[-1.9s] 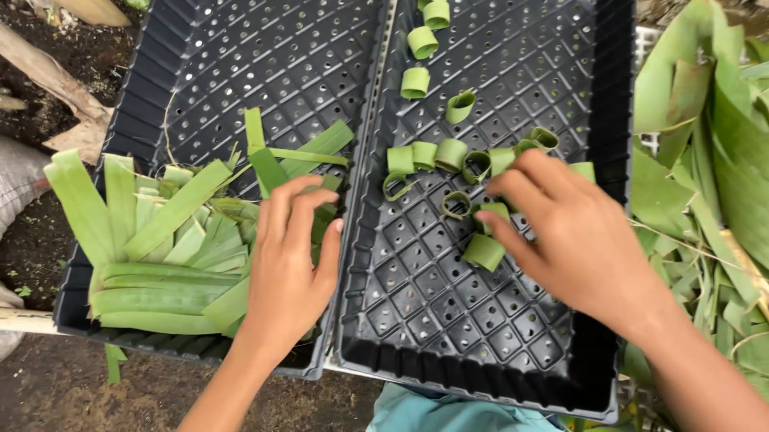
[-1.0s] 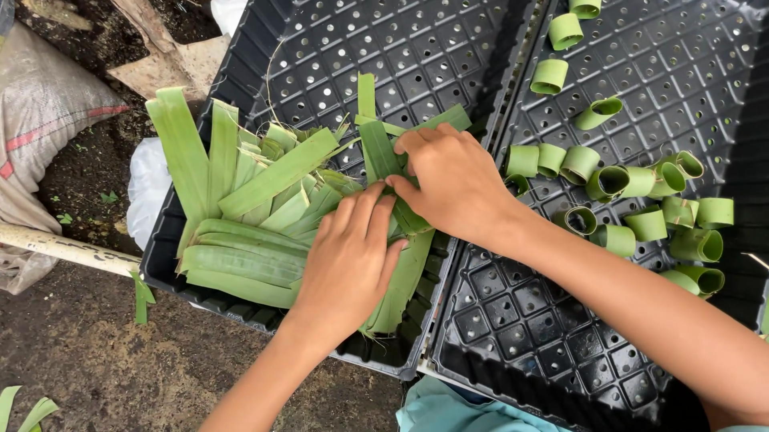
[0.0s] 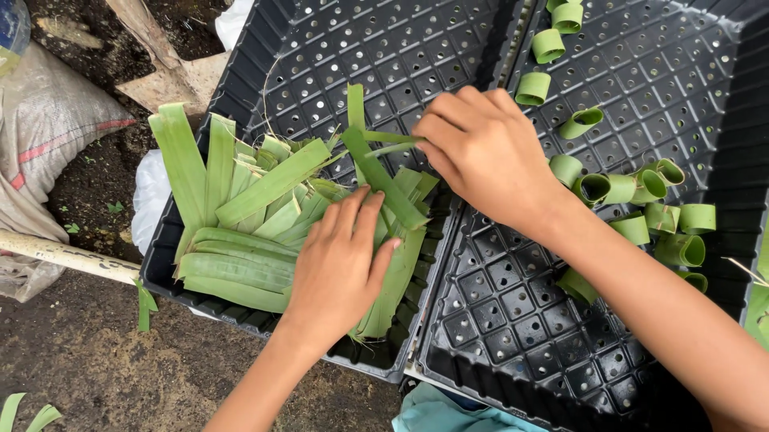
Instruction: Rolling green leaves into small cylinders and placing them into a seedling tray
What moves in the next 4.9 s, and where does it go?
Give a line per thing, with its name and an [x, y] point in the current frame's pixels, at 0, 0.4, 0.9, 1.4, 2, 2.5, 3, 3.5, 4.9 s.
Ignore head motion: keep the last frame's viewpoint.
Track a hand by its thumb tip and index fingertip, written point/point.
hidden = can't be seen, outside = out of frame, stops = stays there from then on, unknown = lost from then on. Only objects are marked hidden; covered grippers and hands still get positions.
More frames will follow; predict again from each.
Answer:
wide green leaf strip: [394, 149] [460, 169] [654, 197] [759, 231] [609, 185] [582, 168] [576, 176] [731, 233] outside
narrow green leaf sliver: [389, 137] [408, 153] [589, 165] [589, 165] [650, 173] [646, 141] [639, 93] outside outside
left hand: [398, 239]/[378, 197] [391, 225]/[410, 199] [626, 215]/[625, 201] [724, 250]/[740, 223] [570, 190]/[580, 195] [551, 179]/[552, 189] [556, 207]/[551, 210] [683, 252]/[681, 254] outside
right hand: [418, 138]/[426, 139] [471, 158]/[457, 160] [690, 218]/[662, 206] [755, 217]/[741, 232] [633, 163]/[628, 154] [630, 134]/[630, 142] [597, 99]/[599, 102] outside outside

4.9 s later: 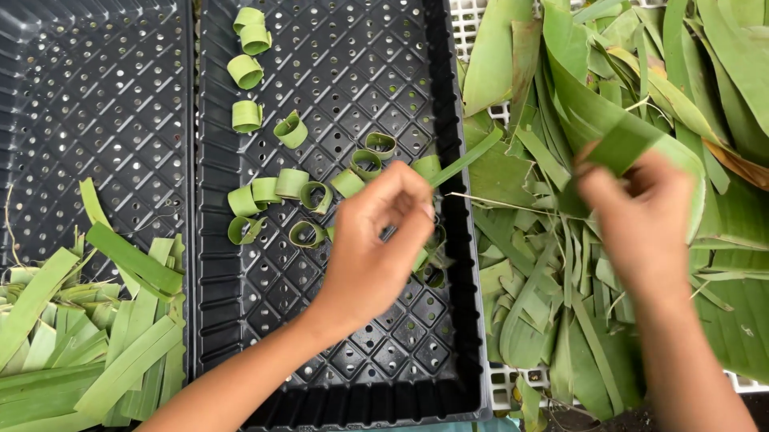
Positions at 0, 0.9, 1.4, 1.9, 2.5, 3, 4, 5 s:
wide green leaf strip: [610, 158] [460, 215] [435, 195] [418, 208] [486, 237] [396, 261] [369, 227] [353, 232]
thin wooden stick: [511, 206] [511, 206] [511, 206] [485, 172] [550, 146] [437, 204] [471, 196] [460, 199]
left hand: [424, 215]/[424, 224] [457, 193]/[460, 202] [423, 178]/[431, 182] [408, 191]/[411, 202] [478, 231]/[471, 243] [396, 237]/[397, 242] [373, 243]/[383, 222] [356, 232]/[368, 198]
right hand: [585, 177]/[577, 154] [527, 218]/[533, 198] [547, 205]/[545, 189] [490, 177]/[495, 176] [545, 149]/[536, 158] [405, 221]/[413, 226] [379, 250]/[370, 232] [372, 252]/[369, 235]

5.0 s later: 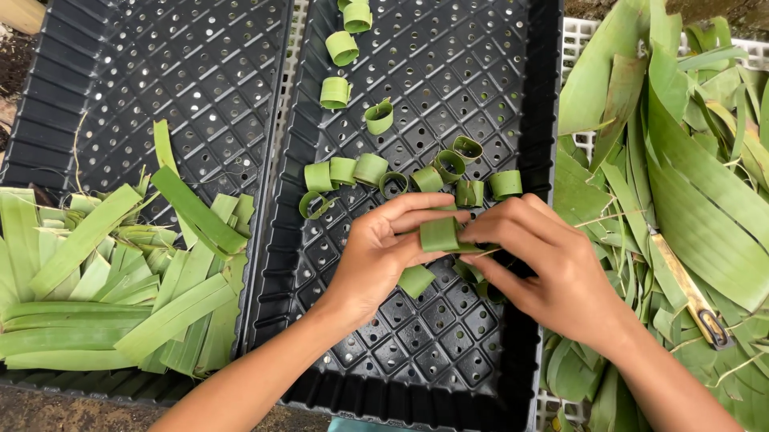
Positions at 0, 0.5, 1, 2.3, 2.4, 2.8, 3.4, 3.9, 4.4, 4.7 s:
wide green leaf strip: [441, 234] [468, 228] [459, 232] [436, 215] [438, 217] [451, 227] [459, 234] [470, 215] [469, 206] [476, 193]
thin wooden stick: [577, 227] [574, 243] [585, 239] [580, 274] [592, 281] [590, 273] [591, 278] hidden hidden hidden
left hand: [444, 235]/[455, 202] [451, 243]/[458, 231] [454, 240]/[457, 242] [433, 227]/[430, 230] [436, 230]/[442, 222] [449, 245]/[450, 239] [450, 250]/[455, 248] [455, 228]/[472, 225] [456, 214]/[469, 217] [459, 206]/[475, 195]
right hand: [463, 259]/[463, 242] [474, 252]/[484, 253] [464, 254]/[490, 257] [506, 263]/[497, 243] [480, 257]/[482, 265] [480, 251]/[481, 263] [469, 253]/[482, 278] [475, 238]/[485, 260] [475, 221]/[488, 247] [483, 209]/[497, 233]

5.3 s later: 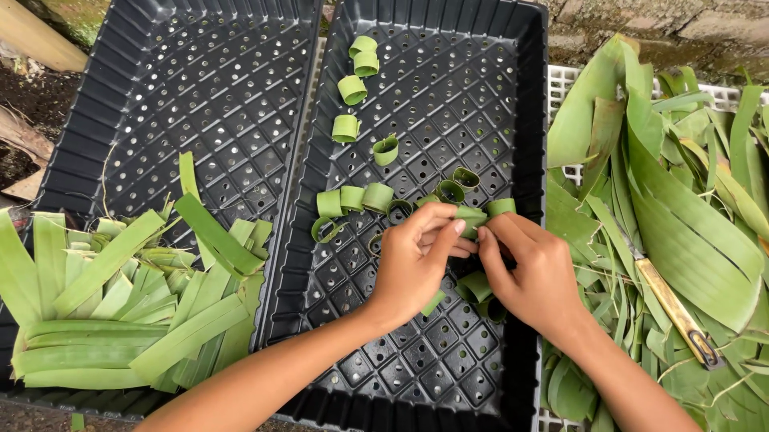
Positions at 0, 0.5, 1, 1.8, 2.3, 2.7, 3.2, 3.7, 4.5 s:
wide green leaf strip: [470, 221] [466, 233] [460, 232] [471, 230] [449, 226] [452, 253] [440, 256] stops
thin wooden stick: hidden hidden hidden hidden [577, 259] [597, 268] [589, 263] [571, 248] [585, 253]
left hand: [458, 225]/[468, 216] [455, 223]/[470, 231] [453, 224]/[472, 232] [473, 247]/[476, 249] [443, 217]/[455, 217] [453, 226]/[466, 226] [428, 250]/[445, 256] [253, 268]/[266, 261] [200, 340]/[187, 314]
right hand: [485, 231]/[492, 254] [486, 240]/[484, 257] [480, 238]/[481, 251] [487, 238]/[492, 258] [510, 223]/[507, 248] [499, 231]/[506, 241] [503, 245]/[500, 236] [398, 258]/[399, 240] [228, 291]/[199, 291]

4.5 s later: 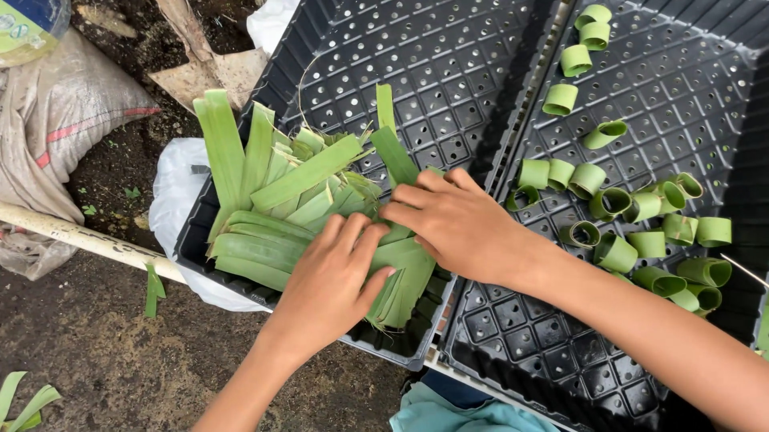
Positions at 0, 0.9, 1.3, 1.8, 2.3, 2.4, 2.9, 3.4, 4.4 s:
long green leaf strip: hidden [406, 210] [478, 186] [686, 226] [687, 301] [714, 320] [706, 298] [698, 302] [692, 291]
left hand: [393, 270]/[381, 241] [385, 219]/[384, 220] [424, 179]/[432, 175] [639, 241]/[590, 159] [699, 277]/[705, 266] [716, 291]/[731, 287] [681, 307]/[697, 299] [681, 291]/[688, 278] [661, 274]/[674, 267]
right hand: [418, 230]/[390, 222] [422, 195]/[429, 204] [520, 209]/[525, 213] [672, 328]/[673, 322] outside outside outside/[761, 247] outside/[760, 246] [749, 276]/[752, 263]

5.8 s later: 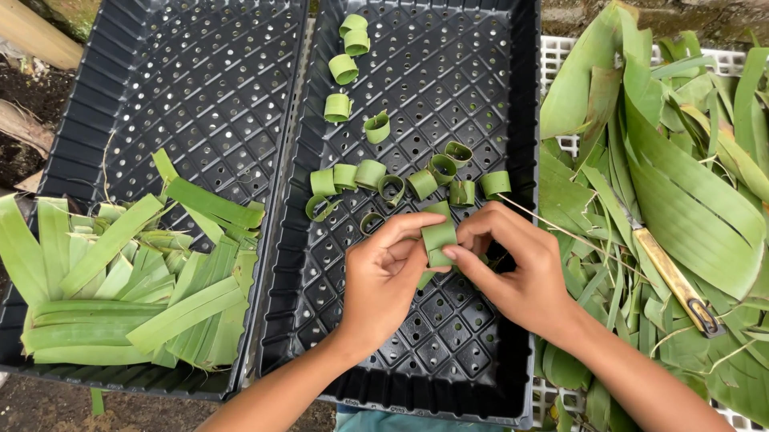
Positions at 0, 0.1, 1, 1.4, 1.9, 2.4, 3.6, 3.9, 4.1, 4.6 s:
long green leaf strip: [439, 242] [439, 245] [443, 234] [424, 221] [417, 217] [428, 220] [444, 220] [444, 232] [444, 229] [437, 236]
thin wooden stick: [571, 235] [571, 235] [571, 235] [565, 232] [558, 228] [519, 255] [544, 261] [555, 257] [553, 254] [542, 264]
left hand: [430, 241]/[444, 219] [431, 243]/[445, 221] [443, 250]/[444, 242] [427, 232]/[427, 219] [420, 227]/[414, 226] [430, 233]/[425, 230] [443, 242]/[447, 230] [432, 236]/[444, 237] [431, 232]/[441, 235] [425, 231]/[445, 237]
right hand: [444, 247]/[457, 248] [441, 247]/[454, 252] [466, 223]/[461, 238] [484, 201]/[492, 190] [514, 215]/[511, 205] [460, 244]/[459, 247] [465, 242]/[464, 249] [463, 243]/[469, 258] [463, 242]/[466, 252] [460, 245]/[464, 260]

